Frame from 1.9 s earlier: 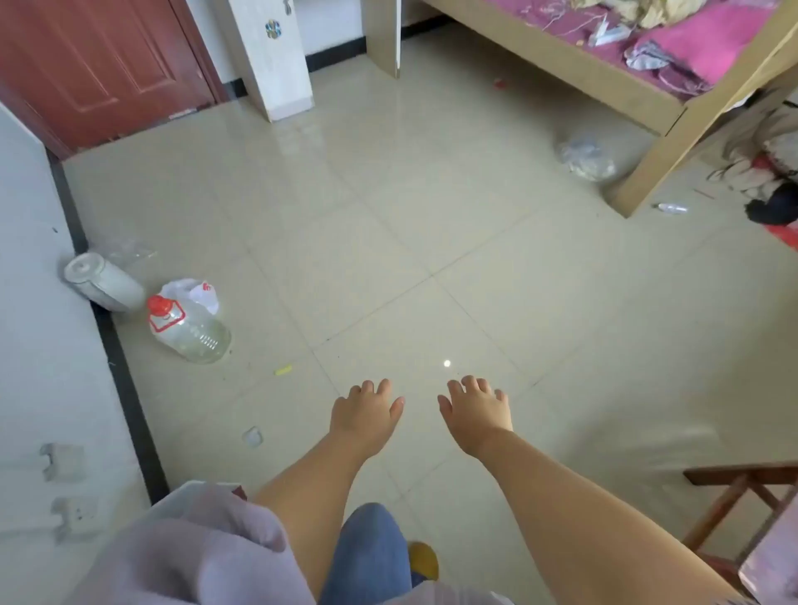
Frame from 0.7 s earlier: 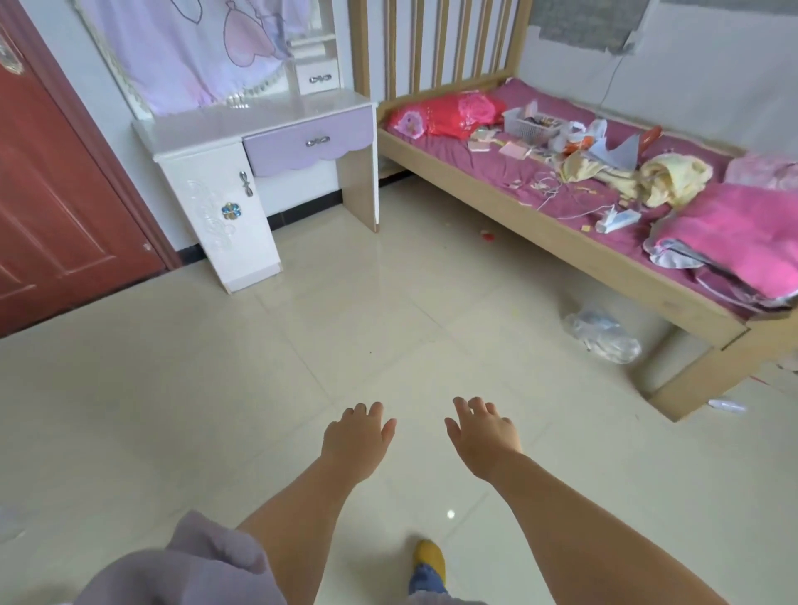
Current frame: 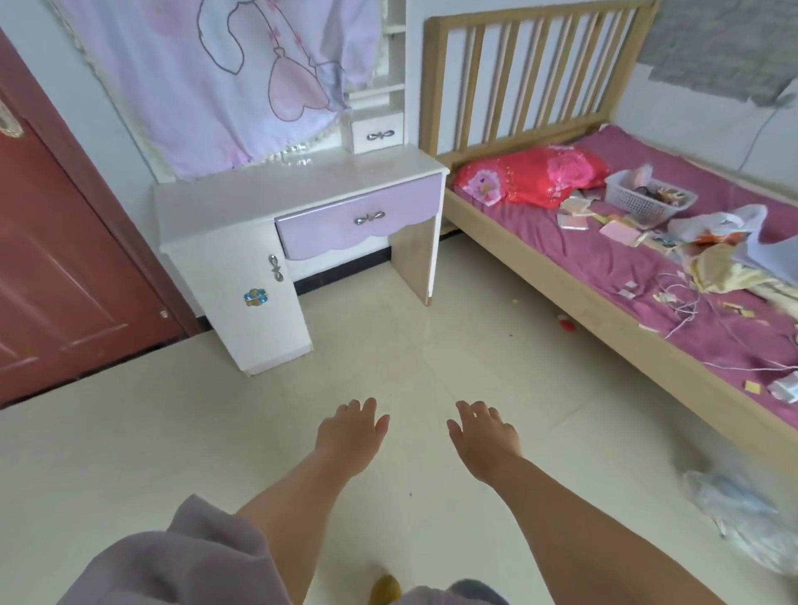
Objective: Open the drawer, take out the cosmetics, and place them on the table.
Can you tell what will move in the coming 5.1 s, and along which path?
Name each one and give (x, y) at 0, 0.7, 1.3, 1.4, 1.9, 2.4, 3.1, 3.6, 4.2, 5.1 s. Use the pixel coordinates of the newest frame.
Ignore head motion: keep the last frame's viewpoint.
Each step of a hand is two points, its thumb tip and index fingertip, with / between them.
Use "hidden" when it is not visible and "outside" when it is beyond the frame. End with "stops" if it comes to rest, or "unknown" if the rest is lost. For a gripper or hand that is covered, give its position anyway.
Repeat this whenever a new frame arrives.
wide drawer with lilac front: (364, 218) (364, 218) (364, 218) (368, 217) (372, 223) (383, 232) stops
slim silver cosmetic tube: hidden hidden hidden hidden hidden (406, 215) (406, 215) (406, 215) (407, 200) (378, 173)
brown lettered tube with silver cap: hidden hidden hidden hidden hidden (412, 225) (412, 225) (412, 225) (415, 201) (384, 173)
left hand: (384, 414)/(371, 403) (403, 234)/(394, 237) (365, 209)/(364, 220) (359, 211)/(360, 226) (366, 229)/(370, 232) (382, 252)/(385, 251) (411, 240)/(413, 244) (399, 224)/(395, 217) (400, 195)/(400, 191) (377, 161)/(377, 160)
right hand: (452, 421)/(459, 405) (441, 232)/(444, 231) (390, 201)/(395, 208) (384, 205)/(388, 215) (389, 224)/(384, 227) (401, 246)/(399, 243) (412, 231)/(411, 239) (414, 217)/(406, 215) (409, 187)/(408, 185) (397, 157)/(394, 158)

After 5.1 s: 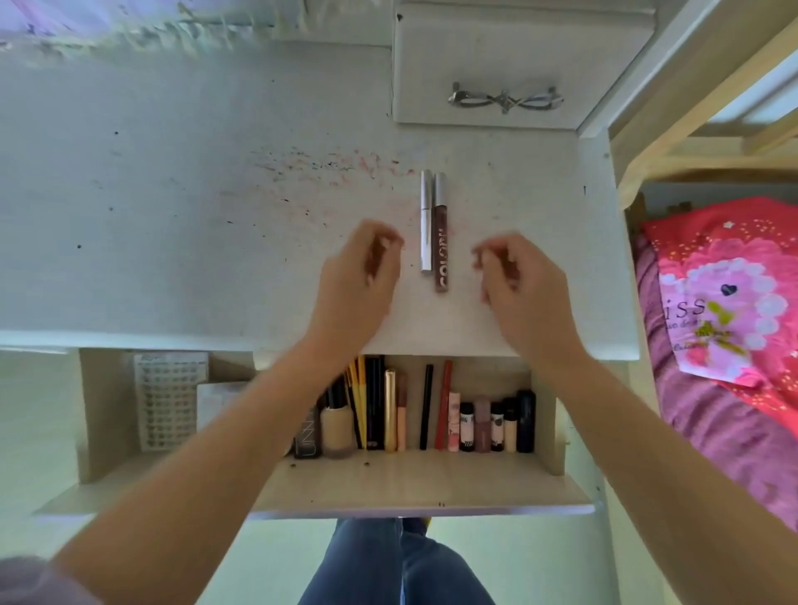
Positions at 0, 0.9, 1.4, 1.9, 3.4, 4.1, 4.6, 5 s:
peach and brown cosmetic tube: (401, 414) (402, 439) (398, 230) (414, 219) stops
black eyeliner pen: (426, 407) (424, 438) (465, 239) (452, 233) stops
gold mascara tube: (390, 410) (390, 410) (390, 410) (390, 410) (399, 204) stops
long black eyebrow pencil: (380, 403) (380, 403) (380, 403) (380, 403) (380, 403) (374, 380) (413, 398) (350, 226)
pale pink patterned lip tube: (454, 422) (454, 422) (454, 422) (454, 422) (454, 422) (421, 412) (495, 388) (498, 225)
left hand: (397, 247)/(402, 242) (413, 408)/(420, 393) (401, 164)/(398, 168) (385, 400)/(394, 395) (388, 175)/(384, 171) (372, 381)/(359, 344) (408, 413)/(405, 406) (355, 205)/(340, 236)
right hand: (482, 254)/(474, 251) (417, 395)/(416, 390) (474, 171)/(475, 173) (457, 394)/(449, 399) (488, 176)/(481, 175) (419, 403)/(429, 401) (488, 370)/(480, 373) (492, 208)/(504, 206)

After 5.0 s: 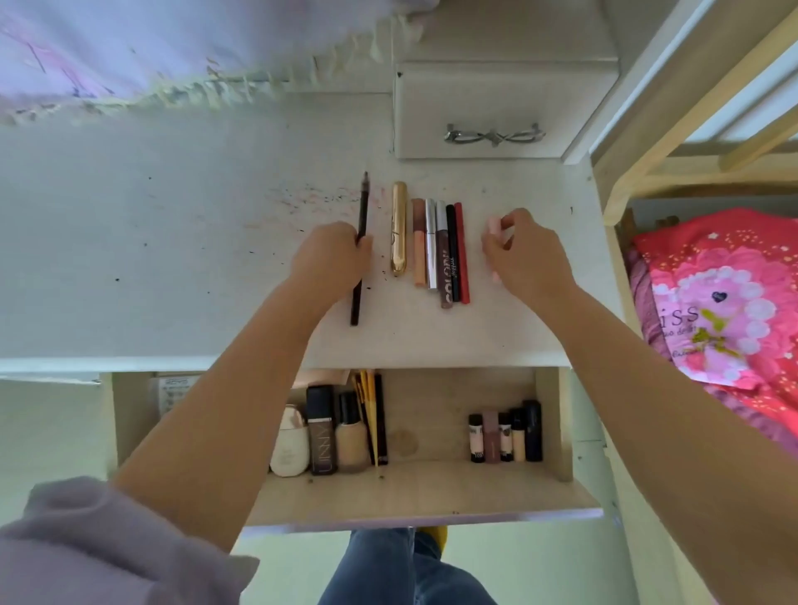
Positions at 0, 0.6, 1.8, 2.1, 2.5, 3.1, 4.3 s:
long black eyebrow pencil: (360, 250) (393, 234) stops
pale pink patterned lip tube: (494, 243) (475, 239) stops
short black makeup pencil: (382, 418) (382, 414) (375, 325) (368, 212) (380, 226) stops
white lip balm with black ends: (476, 438) (476, 438) (507, 337) (524, 228) (486, 235) stops
yellow angled makeup brush: (373, 414) (373, 414) (373, 414) (373, 414) (373, 414) (381, 390) (351, 233)
dusty pink lip gloss: (491, 437) (491, 437) (491, 437) (491, 437) (491, 437) (485, 423) (513, 225)
left hand: (365, 230)/(353, 258) (388, 396)/(391, 412) (385, 347)/(386, 354) (365, 214)/(354, 228) (387, 343)/(385, 363) (378, 390)/(369, 382) (356, 307)/(352, 320)
right hand: (488, 228)/(498, 226) (482, 391)/(480, 394) (504, 317)/(508, 308) (520, 202)/(522, 199) (529, 305)/(511, 304) (470, 412)/(479, 412) (502, 355)/(495, 361)

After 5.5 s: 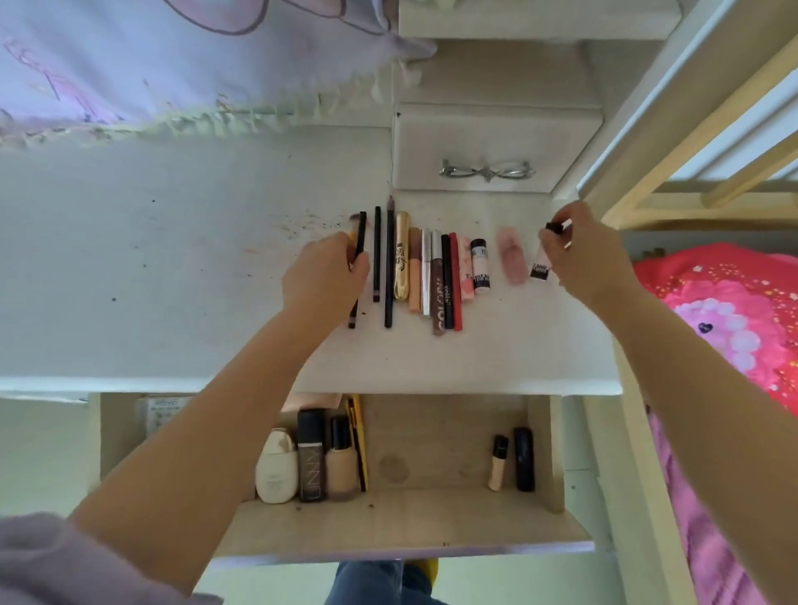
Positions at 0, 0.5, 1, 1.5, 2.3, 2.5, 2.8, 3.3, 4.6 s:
white lip balm with black ends: (546, 251) (517, 257) stops
yellow round fluffy makeup brush: (360, 439) (360, 439) (369, 432) (389, 462) (333, 260) stops
beige concealer with black cap: (497, 463) (497, 463) (493, 459) (480, 446) (527, 258) stops
small black brush with gold ferrule: (355, 443) (355, 443) (355, 443) (355, 443) (355, 443) (355, 443) (353, 427) (378, 434) (297, 269)
dark navy lipstick case: (524, 459) (524, 459) (524, 459) (524, 459) (524, 459) (524, 459) (512, 444) (482, 450) (545, 259)
left hand: (359, 250)/(348, 261) (361, 314)/(359, 327) (363, 430)/(356, 427) (396, 459)/(395, 470) (330, 274)/(321, 299) (346, 423)/(352, 440) (359, 427)/(343, 405) (370, 424)/(369, 421) (314, 423)/(320, 420)
right hand: (544, 229)/(553, 224) (511, 343)/(502, 349) (496, 452)/(501, 430) (469, 444)/(464, 413) (549, 249)/(544, 248) (513, 397)/(506, 402) (515, 458)/(514, 428) (478, 452)/(478, 427) (380, 454)/(378, 450)

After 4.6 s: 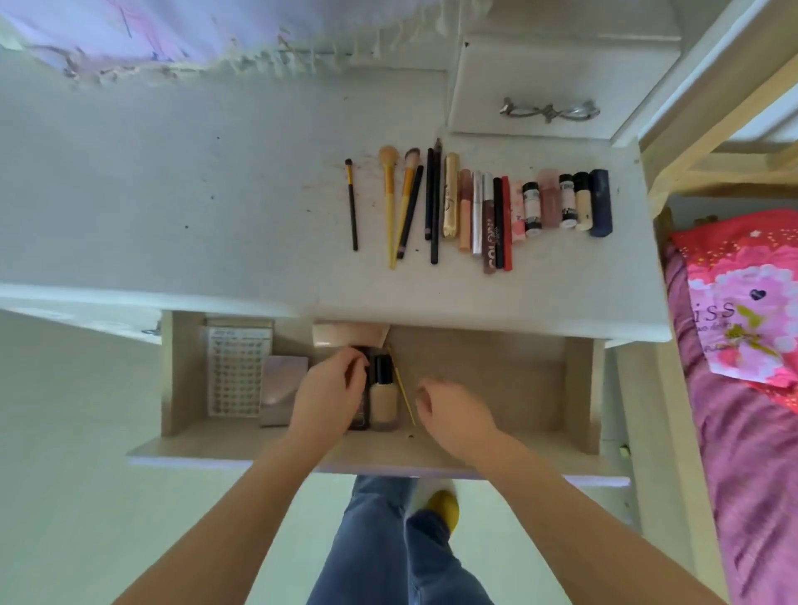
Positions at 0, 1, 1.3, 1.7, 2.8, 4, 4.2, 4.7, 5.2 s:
beige foundation bottle with black cap: (384, 394) (393, 397) (273, 289) (329, 69) (379, 43) stops
thin yellow makeup brush: (401, 387) (437, 385) (403, 313) (359, 197) stops
white oval bottle with rose-gold cap: (319, 401) (319, 401) (319, 401) (319, 401) (326, 393) (328, 80) (337, 93) stops
dark rectangular UNNY bottle: (362, 393) (362, 393) (362, 393) (362, 393) (353, 387) (373, 87) stops
shiny mauve rectangular compact: (282, 389) (282, 389) (282, 389) (282, 389) (282, 389) (282, 389) (282, 389) (280, 393) (287, 410)
flat peach cosmetic packet: (350, 334) (350, 334) (350, 334) (350, 334) (350, 334) (350, 334) (350, 334) (347, 390) (345, 398)
left hand: (360, 359)/(364, 357) (410, 414)/(401, 404) (312, 316)/(300, 284) (351, 106)/(343, 72) (320, 393)/(316, 369) (336, 81)/(333, 68) (346, 107)/(334, 74) (261, 386)/(279, 366) (300, 384)/(296, 382)
right hand: (419, 392)/(416, 391) (445, 401)/(451, 400) (402, 331)/(398, 319) (365, 220)/(370, 208) (344, 379)/(371, 371) (362, 94)/(384, 78) (360, 100)/(389, 80) (342, 400)/(361, 395) (332, 400)/(345, 396)

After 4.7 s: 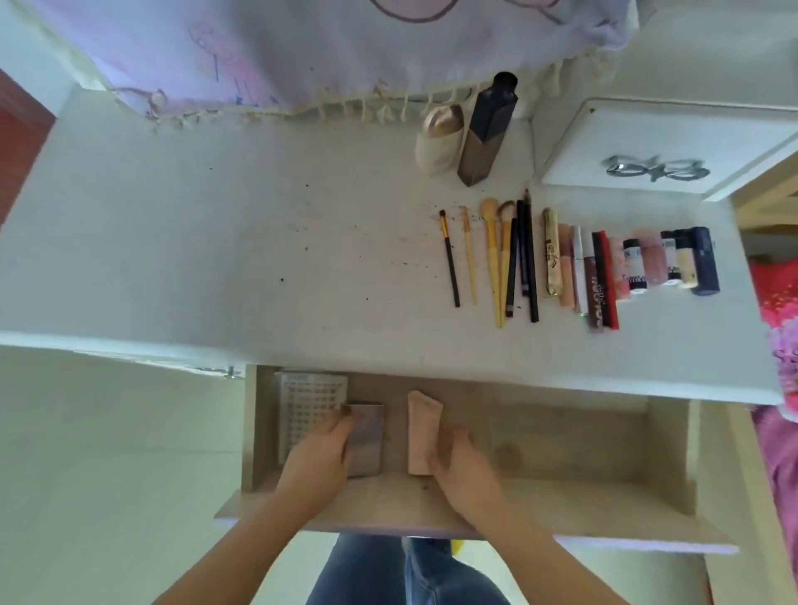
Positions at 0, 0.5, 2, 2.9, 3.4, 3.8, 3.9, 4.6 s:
shiny mauve rectangular compact: (362, 439) (366, 455) (393, 253) stops
flat peach cosmetic packet: (424, 433) (417, 442) (447, 246) stops
clear false eyelash tray: (309, 409) (309, 409) (317, 417) (320, 390) (355, 157) (351, 160) stops
left hand: (350, 435)/(363, 413) (385, 432)/(377, 428) (300, 424)/(292, 386) (267, 388)/(289, 382) (315, 154)/(307, 127) (324, 165)/(319, 129) (321, 163)/(331, 156) (350, 502)/(357, 523)
right hand: (429, 449)/(443, 441) (415, 447)/(423, 440) (361, 422)/(361, 419) (351, 360)/(345, 361) (377, 170)/(375, 158) (387, 167)/(382, 139) (404, 179)/(388, 149) (555, 526)/(536, 525)

